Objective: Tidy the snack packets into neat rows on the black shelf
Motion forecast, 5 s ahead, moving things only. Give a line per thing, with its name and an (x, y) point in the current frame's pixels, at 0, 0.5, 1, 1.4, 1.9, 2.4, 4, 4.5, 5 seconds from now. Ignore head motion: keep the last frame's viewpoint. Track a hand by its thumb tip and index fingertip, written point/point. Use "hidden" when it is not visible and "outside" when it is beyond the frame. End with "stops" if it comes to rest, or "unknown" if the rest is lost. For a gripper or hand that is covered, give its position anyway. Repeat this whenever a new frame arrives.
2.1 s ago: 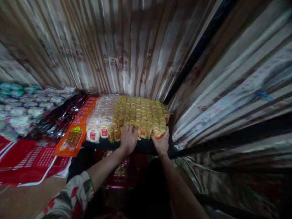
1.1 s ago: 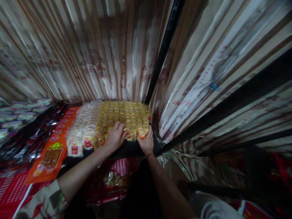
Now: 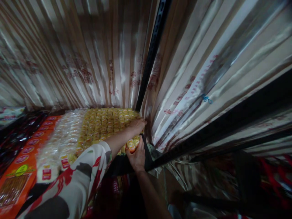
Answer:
yellow snack packet: (143, 122) (142, 124) (141, 126) (140, 128) (140, 128) (140, 128) hidden hidden hidden
yellow snack packet: hidden hidden hidden (99, 152) (98, 151) (99, 152) (142, 124) (142, 127) (142, 130)
left hand: (143, 126)/(145, 126) (145, 125)/(146, 126) (145, 130)/(148, 127) (112, 171)/(117, 163) (98, 159)/(102, 148) (106, 163)/(109, 158) (142, 127)/(145, 128) (145, 129)/(147, 131) (141, 139)/(144, 137)

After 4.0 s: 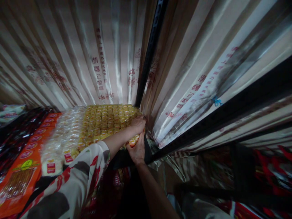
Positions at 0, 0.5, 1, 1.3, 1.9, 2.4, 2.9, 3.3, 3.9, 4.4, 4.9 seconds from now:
yellow snack packet: (143, 120) (142, 123) (142, 126) stops
left hand: (143, 123)/(146, 123) (145, 125)/(147, 127) (141, 134)/(144, 132) (100, 154)/(103, 145) (93, 155)/(96, 145) (101, 158)/(105, 147) (134, 156)/(136, 148) (134, 155)/(134, 145) (134, 157)/(139, 145) (131, 155)/(133, 148) (134, 152)/(136, 145)

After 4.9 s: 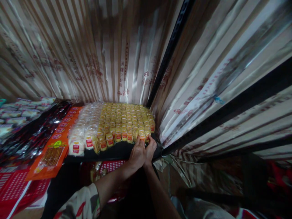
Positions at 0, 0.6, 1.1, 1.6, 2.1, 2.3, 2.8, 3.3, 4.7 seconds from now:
yellow snack packet: (110, 141) (110, 141) (102, 132) (106, 138) (156, 122) (158, 123) (155, 122) (155, 121) (153, 130)
left hand: (144, 146)/(146, 141) (143, 151)/(145, 142) (108, 139)/(108, 131) (113, 144)/(114, 140) (154, 123)/(156, 117) (157, 123)/(159, 120) (156, 126)/(157, 126) (155, 126)/(156, 126) (132, 149)/(136, 146)

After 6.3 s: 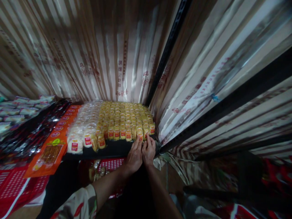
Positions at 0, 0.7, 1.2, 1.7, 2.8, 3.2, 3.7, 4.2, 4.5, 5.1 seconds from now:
yellow snack packet: (134, 133) (134, 133) (134, 133) (135, 131) (128, 126) (127, 126) (128, 130) stops
left hand: (142, 151)/(143, 141) (143, 147)/(144, 141) (133, 145)/(135, 137) (135, 134)/(133, 129) (133, 132)/(133, 128) (133, 132)/(131, 130) (132, 133)/(131, 133) (133, 134)/(133, 134) (132, 132)/(133, 132) (135, 133)/(137, 132)
right hand: (146, 142)/(147, 134) (144, 140)/(147, 134) (143, 139)/(147, 134) stops

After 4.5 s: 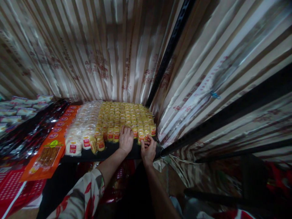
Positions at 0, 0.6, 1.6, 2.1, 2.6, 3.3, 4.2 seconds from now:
yellow snack packet: (128, 130) (129, 131) (129, 138) stops
left hand: (132, 134)/(133, 134) (136, 135)/(137, 134) (138, 151)/(143, 143) (136, 151)/(142, 144) (139, 150)/(144, 142) (130, 158)/(135, 149) (97, 155)/(100, 148)
right hand: (144, 140)/(148, 136) (143, 140)/(148, 136) (145, 143)/(148, 137) (147, 141)/(150, 134) (147, 140)/(151, 135) (147, 145)/(149, 139) (102, 147)/(104, 141)

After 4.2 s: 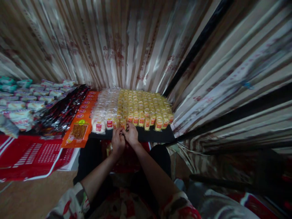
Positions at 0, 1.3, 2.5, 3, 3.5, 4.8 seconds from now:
yellow snack packet: (123, 125) (177, 118) (177, 120) (173, 121) stops
yellow snack packet: (116, 124) (116, 124) (116, 124) (116, 124) (116, 124) (135, 129)
left hand: (121, 136)/(124, 130) (176, 119)/(178, 113) (175, 127)/(177, 125) (157, 146)/(163, 143) (136, 145)/(142, 141) (135, 132)/(133, 129)
right hand: (124, 129)/(125, 124) (163, 133)/(165, 127) unknown

